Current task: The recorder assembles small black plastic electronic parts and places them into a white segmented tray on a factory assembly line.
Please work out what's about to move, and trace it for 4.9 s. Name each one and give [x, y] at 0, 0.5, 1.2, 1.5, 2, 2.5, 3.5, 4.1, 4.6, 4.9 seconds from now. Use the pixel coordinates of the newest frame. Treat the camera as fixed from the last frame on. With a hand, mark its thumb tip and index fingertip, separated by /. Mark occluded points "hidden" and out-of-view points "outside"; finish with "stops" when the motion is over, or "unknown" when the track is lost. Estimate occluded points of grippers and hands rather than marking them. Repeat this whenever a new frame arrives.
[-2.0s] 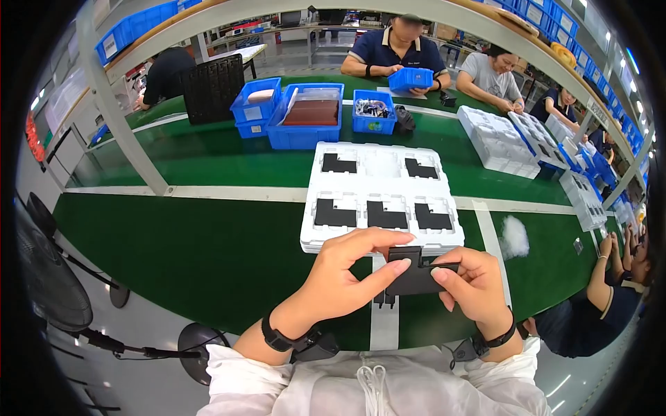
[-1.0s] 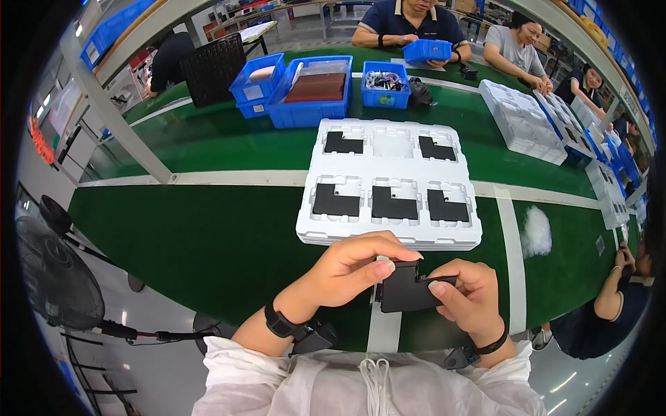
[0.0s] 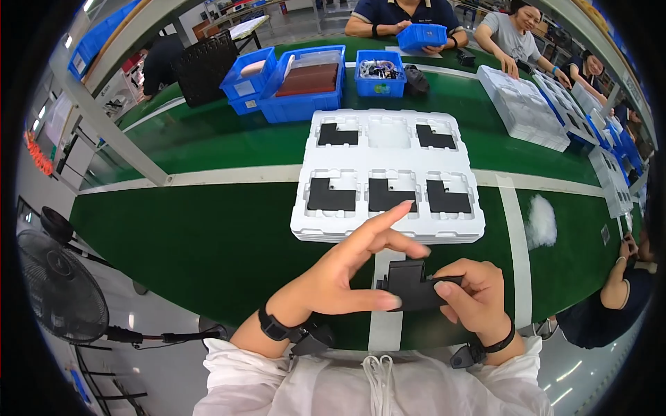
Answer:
black L-shaped battery: [416, 290] [430, 293] [433, 281] [424, 302] [419, 305] [418, 307] [418, 307] [418, 305] [419, 303] [427, 299]
small black adhesive tab: [396, 290] [396, 290] [398, 295] [400, 301] [400, 305] [399, 308] hidden [398, 303] [399, 297] [402, 291]
left hand: [400, 299]/[413, 207] [409, 294]/[418, 238] [375, 304]/[388, 276] [364, 335]/[386, 305] [357, 339]/[386, 312] [356, 339]/[384, 314] unknown
right hand: [437, 287]/[434, 284] [478, 285]/[434, 290] [467, 305]/[432, 261] [421, 335]/[417, 295] [418, 333]/[414, 298] [418, 333]/[415, 300] [416, 334]/[415, 300] [418, 333]/[416, 298] [416, 331]/[414, 295] [426, 328]/[426, 290]

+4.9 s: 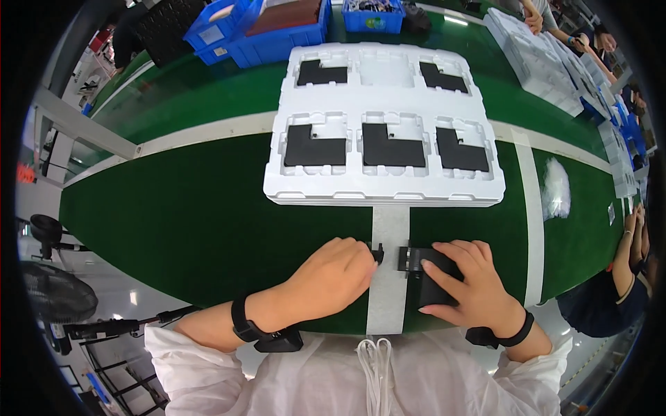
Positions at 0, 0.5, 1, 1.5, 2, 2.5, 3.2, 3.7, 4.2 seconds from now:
black L-shaped battery: [433, 275] [494, 259] [468, 204] [426, 212] [423, 228] [456, 353] [467, 265] [484, 237] [493, 211]
small black adhesive tab: [377, 254] [372, 273] stops
small black adhesive tab: [403, 259] hidden hidden hidden [435, 144] [511, 279] hidden hidden hidden
left hand: [371, 273]/[366, 270] [463, 278]/[475, 215] [404, 200]/[361, 175] unknown
right hand: [431, 308]/[433, 265] [563, 216]/[478, 236] [542, 173]/[520, 149] [474, 154]/[415, 168] [517, 228]/[494, 179] [518, 255]/[505, 226] [549, 229]/[572, 219] [546, 211]/[567, 214] [519, 263]/[550, 253]

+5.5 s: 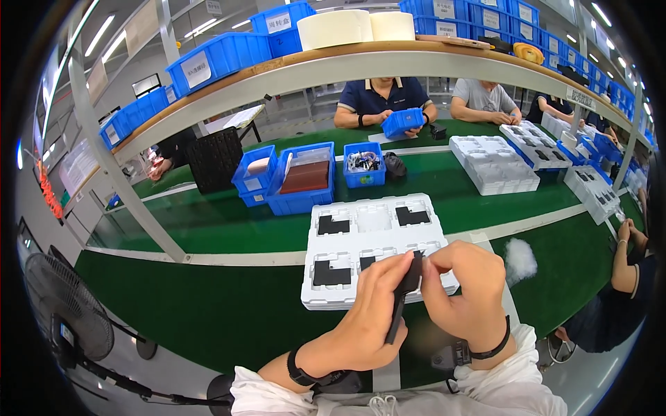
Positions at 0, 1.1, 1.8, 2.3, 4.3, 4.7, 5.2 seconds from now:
black L-shaped battery: [405, 289] [381, 282] [386, 293] [385, 297] [378, 220] [378, 219] [369, 222]
left hand: [385, 317]/[403, 251] [378, 322]/[394, 237] [386, 363]/[377, 239] [349, 373]/[358, 236] [378, 343]/[376, 329] [369, 323]/[368, 316] [386, 345]/[385, 317]
right hand: [425, 270]/[431, 266] [402, 270]/[384, 250] [393, 278]/[391, 283] [391, 273]/[381, 285] [385, 211]/[387, 217] [385, 212]/[399, 208] [396, 276]/[393, 261]

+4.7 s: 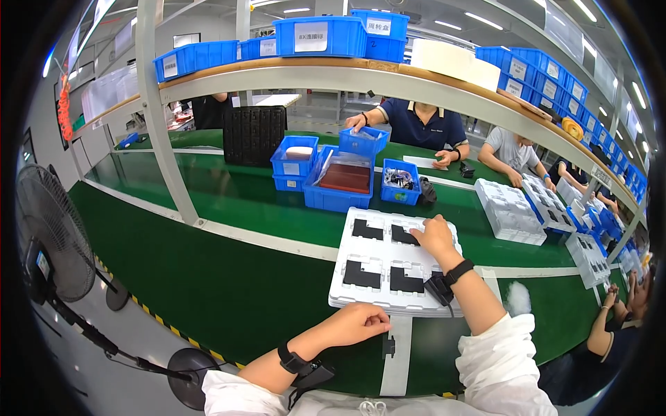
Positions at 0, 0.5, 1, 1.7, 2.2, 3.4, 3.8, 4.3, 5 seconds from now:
black L-shaped battery: [437, 241] [437, 241] [437, 241] [437, 241] [437, 241] [437, 243] [440, 237] [443, 296] [426, 322]
small black adhesive tab: [389, 346] [389, 339] [389, 328] [408, 350] [401, 348] stops
clear backing film strip: hidden hidden [395, 323] [405, 346] [483, 326] hidden hidden hidden hidden
left hand: [388, 328]/[385, 323] [391, 354]/[396, 327] [393, 340]/[394, 318] [403, 349]/[400, 349] [396, 348]/[390, 346] [385, 334]/[388, 329] [384, 327]/[390, 324] [417, 318]/[410, 264] [410, 303]/[430, 307]
right hand: [413, 231]/[425, 231] [420, 290]/[418, 277] [406, 270]/[410, 266] [410, 347]/[420, 338] [490, 314]/[493, 317] [446, 242]/[446, 235] [450, 247]/[451, 239] [458, 293]/[455, 301] [441, 324]/[434, 326]

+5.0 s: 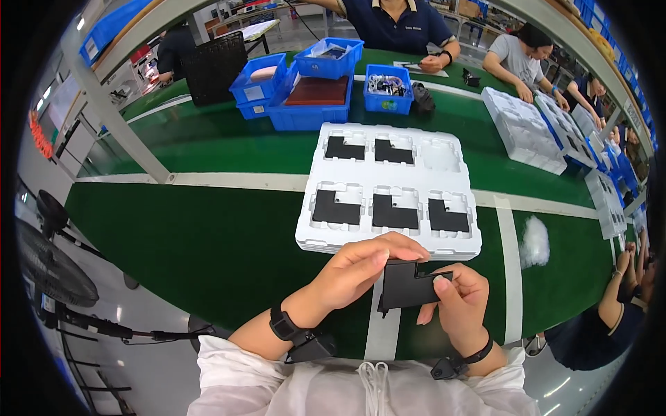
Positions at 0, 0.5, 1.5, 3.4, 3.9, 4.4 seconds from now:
black L-shaped battery: [410, 288] [418, 284] [420, 293] hidden [410, 314] [410, 312]
left hand: [388, 257]/[420, 260] [384, 256]/[419, 253] [413, 297]/[417, 238] unknown
right hand: [438, 279]/[429, 280] [440, 282]/[430, 282] [484, 298]/[422, 291] unknown

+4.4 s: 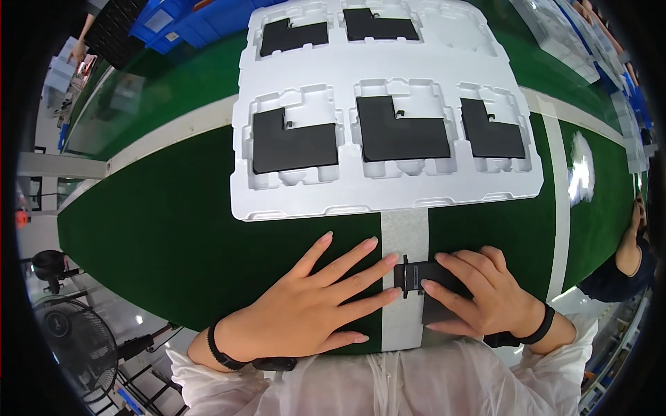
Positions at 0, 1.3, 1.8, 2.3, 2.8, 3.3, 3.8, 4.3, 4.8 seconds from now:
black L-shaped battery: [439, 289] [560, 281] hidden hidden [616, 285] hidden [584, 379] hidden hidden
small black adhesive tab: [402, 276] [559, 351] hidden hidden hidden hidden hidden hidden hidden
left hand: [366, 340]/[399, 297] [430, 292]/[438, 243] unknown
right hand: [438, 322]/[435, 283] [615, 238]/[569, 276] unknown

